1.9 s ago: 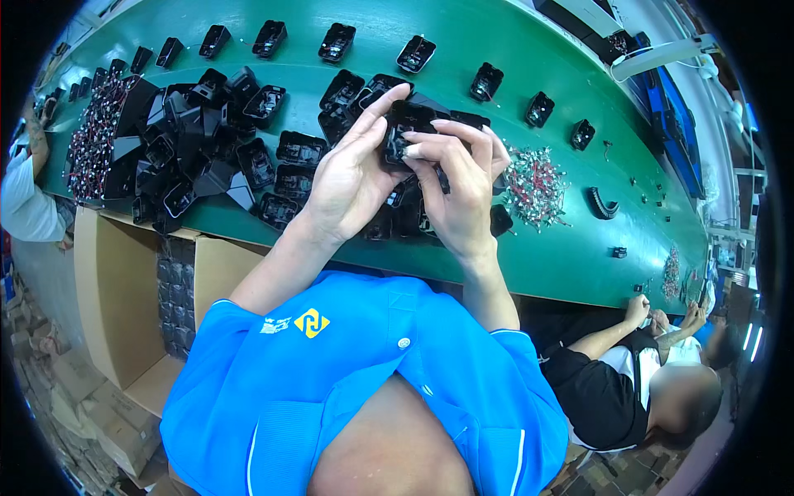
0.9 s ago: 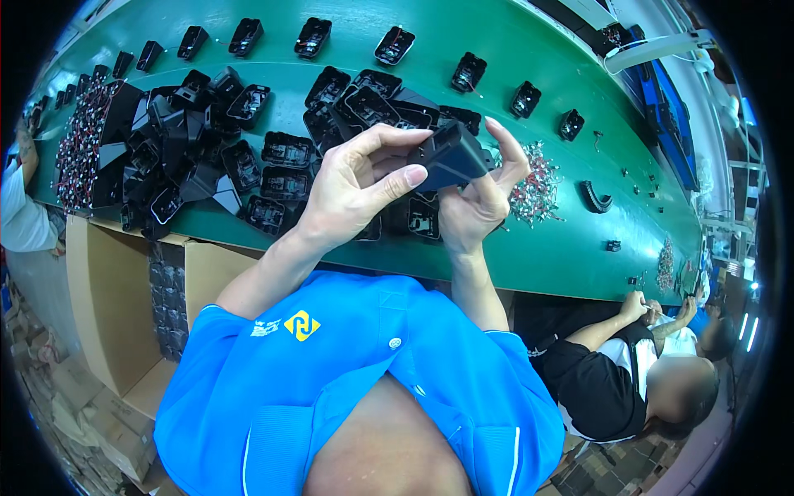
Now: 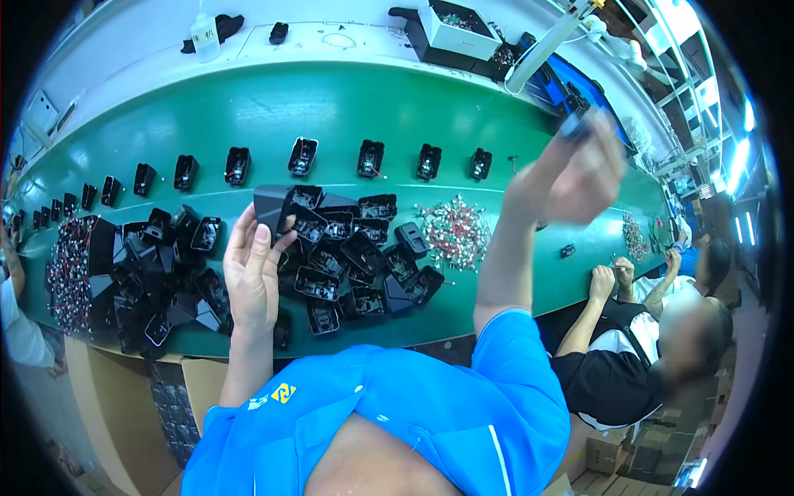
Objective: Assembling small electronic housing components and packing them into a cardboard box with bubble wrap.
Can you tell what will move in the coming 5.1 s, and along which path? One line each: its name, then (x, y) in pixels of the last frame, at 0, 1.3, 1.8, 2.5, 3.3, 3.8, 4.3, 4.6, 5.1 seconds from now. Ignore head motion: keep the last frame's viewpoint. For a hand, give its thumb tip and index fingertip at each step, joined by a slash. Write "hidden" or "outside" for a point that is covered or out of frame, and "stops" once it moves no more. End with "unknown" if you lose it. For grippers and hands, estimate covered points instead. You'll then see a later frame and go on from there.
black plastic housing: (275, 208) (285, 222) (334, 194) (279, 201) (290, 207) (336, 226) (361, 225) (379, 240) (370, 224)
small wired circuit board: (512, 159) (508, 161) (410, 207) (291, 269) (313, 275) (341, 242) hidden hidden hidden
left hand: (266, 227)/(262, 201) (266, 234)/(271, 211) (303, 208)/(319, 184) (262, 223)/(272, 196) (285, 234)/(265, 198) (311, 232)/(315, 190) (349, 256)/(323, 203) (371, 277)/(361, 233) (360, 261)/(350, 218)
right hand: (560, 129)/(579, 137) (508, 158)/(512, 152) (419, 208)/(413, 197) (304, 291)/(284, 265) (320, 285)/(316, 278) (348, 250)/(346, 243) (362, 247)/(362, 236) (362, 258)/(367, 237) (351, 263)/(360, 241)

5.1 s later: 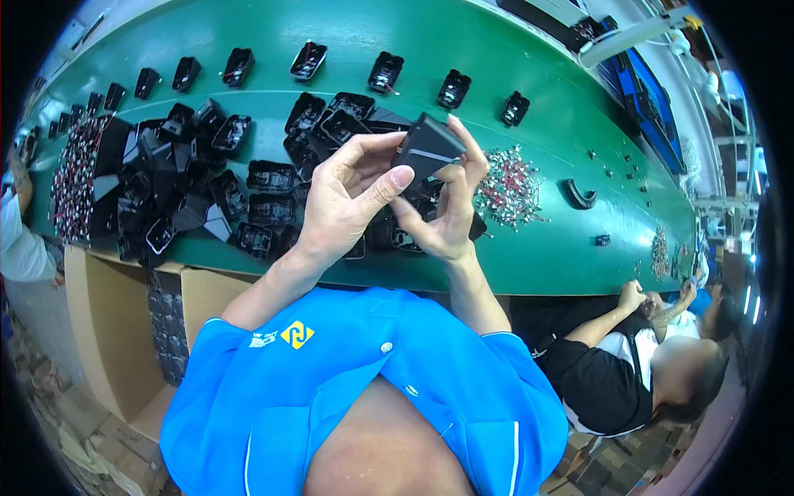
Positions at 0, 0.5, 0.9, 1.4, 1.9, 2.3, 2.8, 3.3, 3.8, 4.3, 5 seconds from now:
black plastic housing: (428, 149) (569, 127) (562, 126) (546, 121) stops
black plastic housing: hidden hidden (295, 113) (269, 93) (420, 125) (436, 143) (431, 142) (430, 144) (473, 162) (472, 139) (585, 138)
small wired circuit board: hidden hidden (595, 149) (586, 148) (596, 121) (425, 159) (419, 155) (424, 164) hidden hidden hidden
left hand: (410, 188)/(405, 137) (296, 108)/(283, 83) (292, 117)/(285, 104) (272, 91)/(275, 80) (385, 116)/(413, 101) (393, 128)/(415, 98) (392, 144)/(410, 118) (412, 152)/(408, 123) (445, 195)/(441, 147) (428, 173)/(423, 132) (309, 155)/(314, 129)
right hand: (395, 189)/(411, 166) (548, 137)/(557, 128) (548, 137)/(556, 128) (591, 154)/(588, 148) (598, 121)/(600, 123) (429, 168)/(428, 164) (425, 171)/(426, 162) (429, 179)/(429, 170) (448, 179)/(457, 158) (428, 177)/(448, 162) (572, 154)/(576, 145)

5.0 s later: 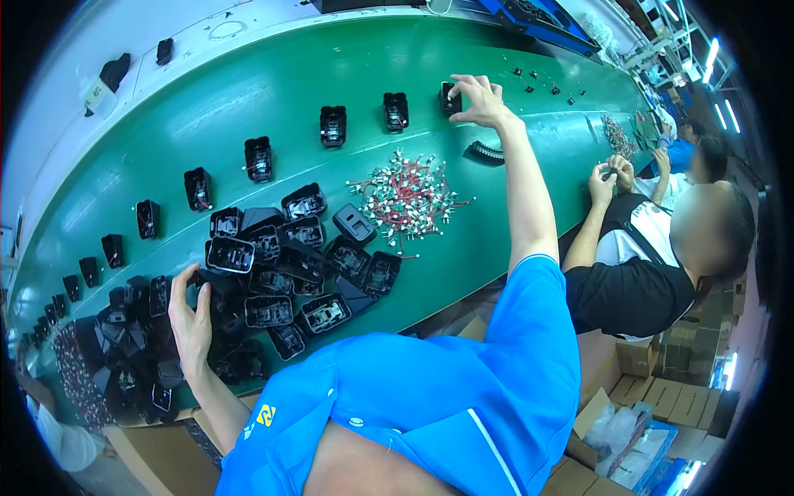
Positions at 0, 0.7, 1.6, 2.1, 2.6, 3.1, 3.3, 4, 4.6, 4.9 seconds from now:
black plastic housing: (450, 99) (433, 101) stops
black plastic housing: (198, 293) (155, 286) (252, 273) (248, 270) (272, 279) (360, 166) (460, 91) (485, 95) (473, 99) (473, 99)
black plastic housing: hidden hidden hidden hidden hidden hidden hidden (230, 249) (222, 246) (232, 231)
small wired circuit board: hidden (490, 97) (267, 274) (278, 267) hidden hidden hidden hidden hidden hidden
left hand: (207, 290)/(199, 265) (165, 303)/(142, 263) (236, 259)/(247, 215) (258, 277)/(238, 232) (284, 296)/(259, 249) (260, 248)/(229, 214) (229, 239)/(207, 219) (227, 247)/(217, 233) (215, 242)/(209, 225) (204, 221)/(219, 183)
right hand: (458, 114)/(458, 103) (492, 98)/(493, 97) (284, 274)/(274, 277) (290, 275)/(284, 269) (296, 272)/(291, 266) (357, 194)/(368, 176) (449, 113)/(456, 98) (486, 114)/(485, 102) (512, 83)/(518, 90) (512, 69)/(511, 68)

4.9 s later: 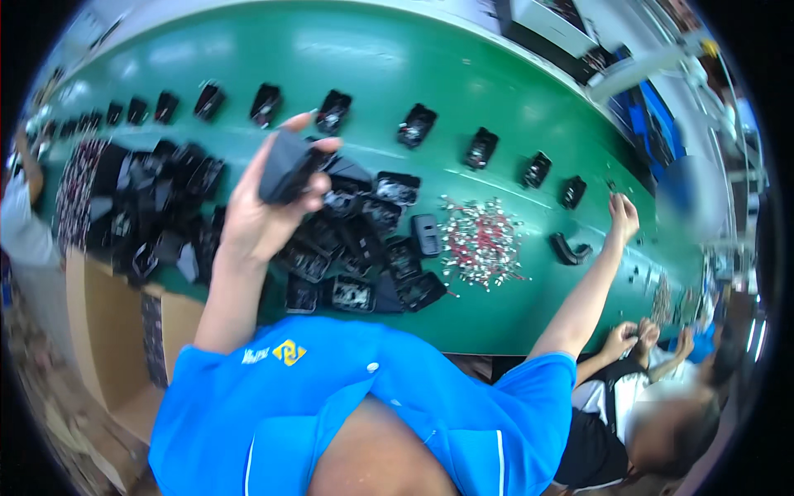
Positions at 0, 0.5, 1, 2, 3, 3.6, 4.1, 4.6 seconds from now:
black plastic housing: (290, 167) (346, 211) (350, 197) (355, 204) (507, 184) (500, 179) (373, 244) (313, 188)
small wired circuit board: (613, 188) (334, 239) (343, 232) hidden hidden hidden hidden (372, 252)
left hand: (271, 143)/(306, 117) (320, 199)/(349, 170) (318, 221)/(329, 176) (337, 241)/(345, 200) (316, 187)/(331, 171) (299, 209)/(315, 191) (388, 270)/(385, 200) (290, 187)/(329, 167)
right hand: (610, 182)/(610, 180) (339, 248)/(337, 244) (341, 238)/(340, 234) (341, 249)/(350, 237) (553, 213)/(551, 210) (518, 187)/(523, 187) (418, 225)/(412, 220) (418, 243)/(397, 210)

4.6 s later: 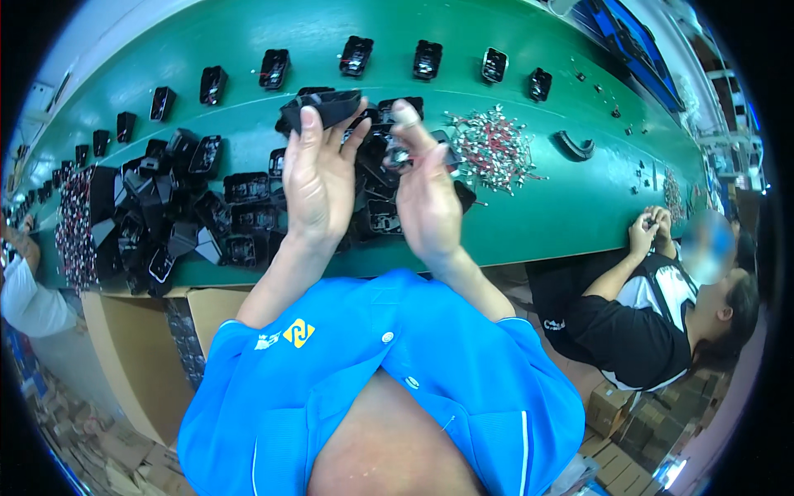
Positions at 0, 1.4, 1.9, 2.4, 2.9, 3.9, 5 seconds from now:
black plastic housing: (323, 110) (312, 136) (357, 142) (383, 137) (409, 121) (554, 87) (554, 87)
black plastic housing: hidden hidden (297, 125) (297, 125) (297, 125) (288, 136) (325, 106)
small wired circuit board: (397, 159) (339, 193) (356, 155) hidden hidden hidden hidden
small wired circuit board: hidden hidden hidden hidden hidden (567, 68) (328, 184)
left hand: (298, 115)/(331, 94) (283, 120)/(328, 90) (315, 119)/(356, 95) (381, 146)/(371, 107) (399, 144)/(393, 113) (281, 143)/(269, 129) (303, 111)/(323, 92)
right hand: (441, 137)/(411, 112) (349, 201)/(344, 196) (359, 166)/(360, 161) (378, 160)/(384, 152) (386, 160)/(400, 146) (564, 68)/(574, 71) (341, 189)/(336, 178)

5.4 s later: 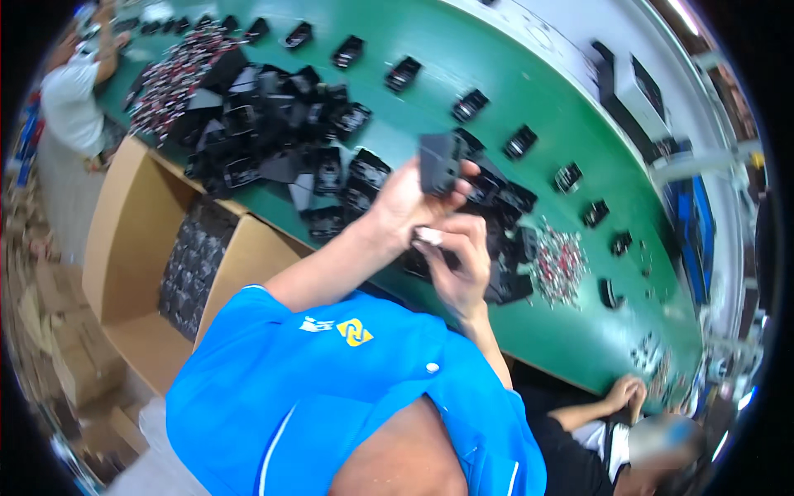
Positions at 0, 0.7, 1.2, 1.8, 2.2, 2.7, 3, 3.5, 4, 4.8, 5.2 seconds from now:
black plastic housing: (439, 162) (492, 199) (513, 205) (530, 240) (543, 234) (633, 262) stops
black plastic housing: (465, 143) (465, 143) (465, 143) (465, 143) (465, 143) (465, 143) (468, 146) (456, 148) (458, 126) (506, 189) (528, 206)
small wired circuit board: (419, 234) (475, 213) hidden hidden hidden hidden hidden hidden hidden hidden hidden
small wired circuit board: hidden hidden hidden hidden hidden hidden hidden (637, 239) (650, 209) (500, 201) hidden
left hand: (437, 158)/(457, 150) (469, 174)/(494, 166) (499, 216)/(507, 174) (510, 259)/(532, 219) (527, 243)/(536, 210) (456, 140)/(468, 126) (461, 147)/(477, 138) (452, 141)/(462, 138) (451, 114)/(469, 109) (492, 168)/(515, 144) (510, 221)/(516, 168)
right hand: (423, 243)/(429, 230) (475, 222)/(478, 223) (495, 230)/(502, 226) (504, 242)/(518, 237) (509, 234)/(533, 237) (619, 270)/(629, 265) (623, 269)/(632, 264) (641, 241)/(640, 237) (650, 215)/(650, 215) (503, 214)/(506, 209) (509, 226)/(518, 223)

